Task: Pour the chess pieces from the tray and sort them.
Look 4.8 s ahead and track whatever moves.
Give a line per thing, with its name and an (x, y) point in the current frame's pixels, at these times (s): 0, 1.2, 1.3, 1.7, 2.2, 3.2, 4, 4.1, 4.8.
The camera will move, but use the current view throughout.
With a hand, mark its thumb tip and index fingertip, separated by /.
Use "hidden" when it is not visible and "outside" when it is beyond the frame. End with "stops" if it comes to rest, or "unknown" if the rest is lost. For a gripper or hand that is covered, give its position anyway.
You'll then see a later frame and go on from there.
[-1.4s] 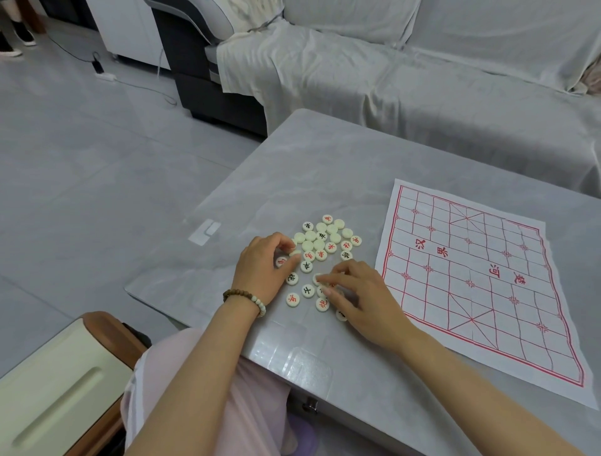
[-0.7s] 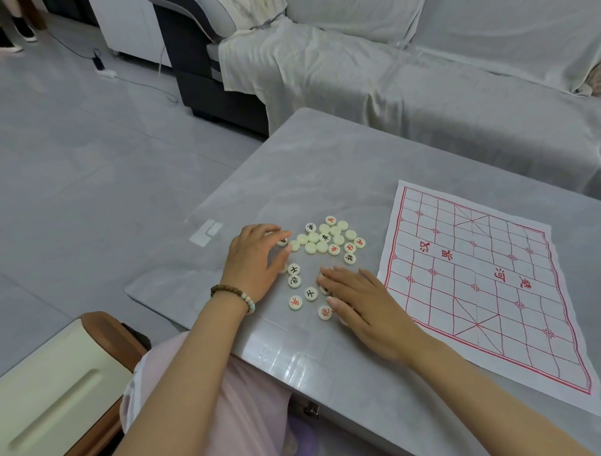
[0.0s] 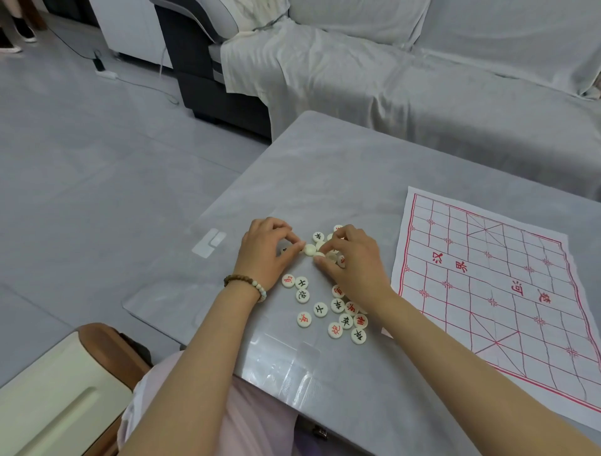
left hand: (303, 240)/(298, 244) (310, 240)/(302, 243) (308, 238)/(299, 241) (299, 228)/(297, 227) (301, 225)/(305, 218) (316, 227)/(324, 215) (347, 246)/(354, 238) (348, 247)/(353, 237) (330, 236)/(331, 238)
right hand: (314, 256)/(319, 251) (322, 253)/(325, 255) (322, 255)/(327, 254) (316, 242)/(322, 236) (320, 235)/(324, 235) (357, 225)/(351, 227) (361, 226)/(365, 225) (357, 238)/(361, 236) (359, 227)/(362, 228)

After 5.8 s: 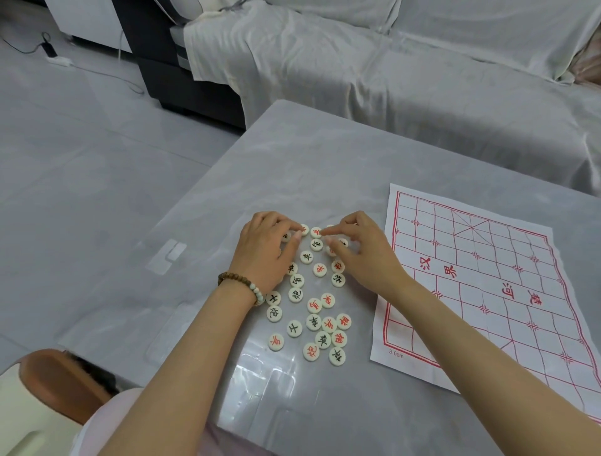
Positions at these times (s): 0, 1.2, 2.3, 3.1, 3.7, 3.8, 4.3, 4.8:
left hand: (298, 228)/(301, 224) (323, 258)/(331, 234) (282, 267)/(282, 238) (287, 266)/(295, 242) (256, 356)/(262, 287) (255, 363)/(263, 286) (259, 252)/(255, 231) (326, 233)/(318, 211)
right hand: (326, 234)/(318, 229) (349, 271)/(331, 255) (325, 273)/(313, 242) (313, 273)/(306, 245) (331, 336)/(309, 299) (328, 335)/(307, 298) (324, 344)/(305, 297) (340, 288)/(340, 253)

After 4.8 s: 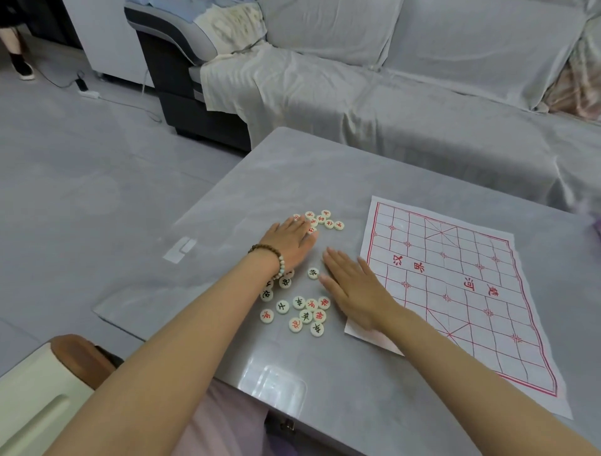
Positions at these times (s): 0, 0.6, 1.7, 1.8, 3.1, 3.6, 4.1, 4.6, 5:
left hand: (312, 233)/(308, 216) (290, 302)/(293, 266) (323, 328)/(315, 270) (327, 328)/(322, 269) (282, 266)/(284, 245) (295, 273)/(279, 238) (298, 271)/(299, 243) (313, 281)/(320, 258) (308, 262)/(310, 255)
right hand: (321, 275)/(324, 249) (320, 329)/(304, 292) (314, 237)/(323, 219) (325, 229)/(328, 212) (257, 362)/(254, 308) (291, 326)/(314, 284) (316, 237)/(320, 226) (295, 227)/(311, 198) (290, 212)/(296, 194)

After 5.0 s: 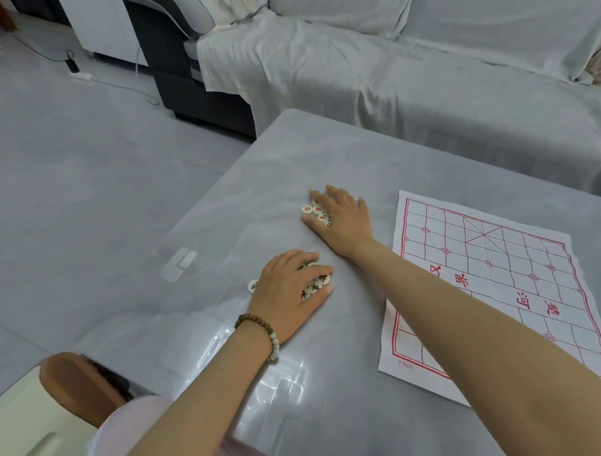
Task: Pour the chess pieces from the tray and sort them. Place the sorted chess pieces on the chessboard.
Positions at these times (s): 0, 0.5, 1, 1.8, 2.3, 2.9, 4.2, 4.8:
pair of black-marked chess pieces: hidden hidden hidden (282, 310) (279, 321) (310, 307) (478, 336) (478, 336)
pair of black-marked chess pieces: hidden hidden hidden hidden (315, 326) (380, 307) (518, 354) (518, 354)
left hand: (331, 281)/(331, 268) (336, 300)/(329, 255) (319, 286)/(297, 245) (275, 345)/(277, 288) (293, 327)/(291, 305) (321, 312)/(320, 301) (306, 337)/(269, 261) (303, 317)/(302, 298)
right hand: (305, 213)/(311, 191) (367, 252)/(365, 225) (394, 297)/(393, 252) (307, 356)/(288, 296) (302, 319)/(299, 292) (360, 302)/(359, 286) (317, 307)/(317, 266) (318, 316)/(314, 298)

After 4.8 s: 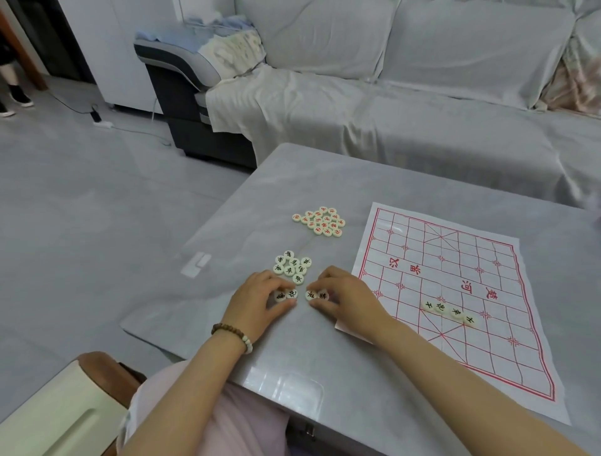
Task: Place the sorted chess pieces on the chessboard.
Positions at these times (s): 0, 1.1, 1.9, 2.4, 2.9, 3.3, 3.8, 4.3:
pair of black-marked chess pieces: (285, 295) (431, 327) stops
pair of black-marked chess pieces: (317, 295) (463, 335) stops
pair of black-marked chess pieces: hidden hidden hidden (283, 299) (293, 314) (314, 304) (403, 289) (402, 292)
pair of black-marked chess pieces: hidden hidden hidden (314, 303) (314, 311) (374, 302) (504, 312) hidden
left hand: (297, 299)/(296, 285) (445, 332)/(440, 316) (298, 293)/(283, 252) (303, 340)/(291, 288) (297, 321)/(300, 305) (319, 309)/(321, 298) (415, 290)/(409, 277) (363, 272)/(355, 251)
right hand: (308, 297)/(305, 285) (451, 335)/(447, 319) (298, 279)/(298, 252) (313, 315)/(310, 298) (306, 312)/(301, 302) (363, 304)/(356, 291) (489, 314)/(485, 303) (428, 291)/(428, 277)

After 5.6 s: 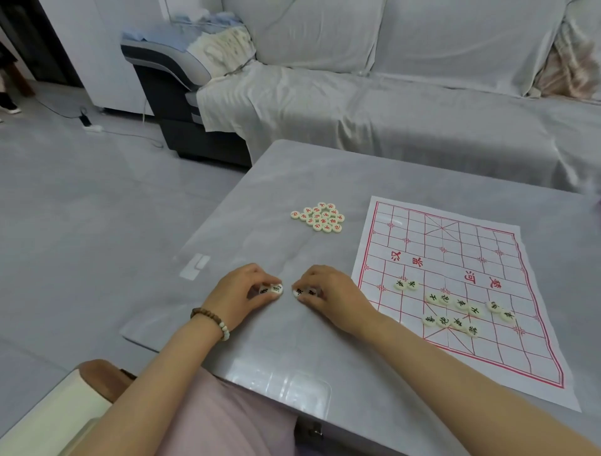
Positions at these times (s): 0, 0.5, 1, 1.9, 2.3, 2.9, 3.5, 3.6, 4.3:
pair of black-marked chess pieces: (271, 289) (360, 287) (405, 305) (397, 307) stops
pair of black-marked chess pieces: (304, 292) (413, 294) (509, 341) (498, 344) stops
pair of red-marked chess pieces: hidden hidden hidden hidden hidden hidden (289, 252) (289, 251) (420, 223)
pair of red-marked chess pieces: hidden hidden hidden hidden hidden hidden (318, 248) (317, 248) (450, 231)
left hand: (280, 291)/(282, 282) (368, 289)/(371, 272) (416, 309)/(414, 293) (409, 334)/(382, 263) (342, 243)/(322, 213) (310, 242)/(302, 221) (298, 254)/(301, 248) (298, 252)/(301, 247) (426, 225)/(431, 214)
right hand: (297, 292)/(292, 285) (411, 302)/(403, 292) (502, 345)/(496, 333) (477, 350)/(499, 288) (399, 265)/(403, 226) (320, 250)/(320, 226) (312, 247)/(309, 238) (310, 246)/(307, 238) (442, 231)/(439, 223)

